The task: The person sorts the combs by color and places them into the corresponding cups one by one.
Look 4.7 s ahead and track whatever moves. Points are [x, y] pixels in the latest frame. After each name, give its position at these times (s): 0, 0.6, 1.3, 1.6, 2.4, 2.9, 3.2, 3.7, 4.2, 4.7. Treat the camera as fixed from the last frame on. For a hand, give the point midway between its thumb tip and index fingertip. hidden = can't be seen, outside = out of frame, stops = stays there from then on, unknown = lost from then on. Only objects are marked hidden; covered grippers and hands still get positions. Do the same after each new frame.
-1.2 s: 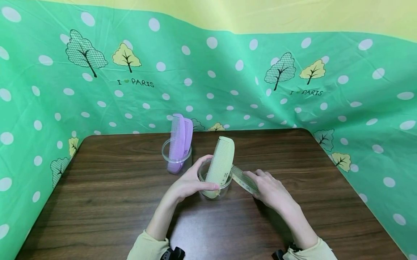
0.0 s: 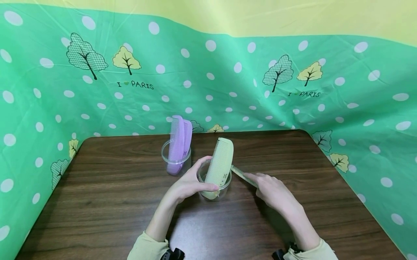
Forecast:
light green comb: [246, 178] [248, 174] [251, 174] [254, 168] [260, 159] [267, 149] [269, 145] [270, 143] [265, 142] [249, 138]
right hand: [260, 183] [264, 177] [266, 173] [269, 168] [276, 158] [283, 149] [285, 147] [286, 147] [280, 146] [264, 143]

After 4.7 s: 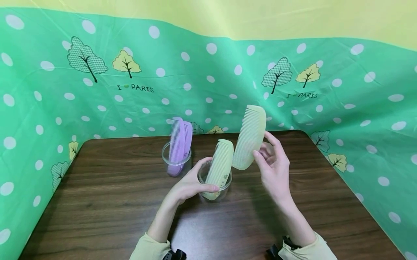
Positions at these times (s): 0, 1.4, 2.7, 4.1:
light green comb: [250, 137] [225, 153] [220, 167] [226, 157]
clear plastic cup: [214, 183] [214, 183] [215, 184] [221, 171]
left hand: [222, 173] [222, 173] [223, 174] [229, 163]
right hand: [264, 142] [242, 155] [237, 169] [248, 165]

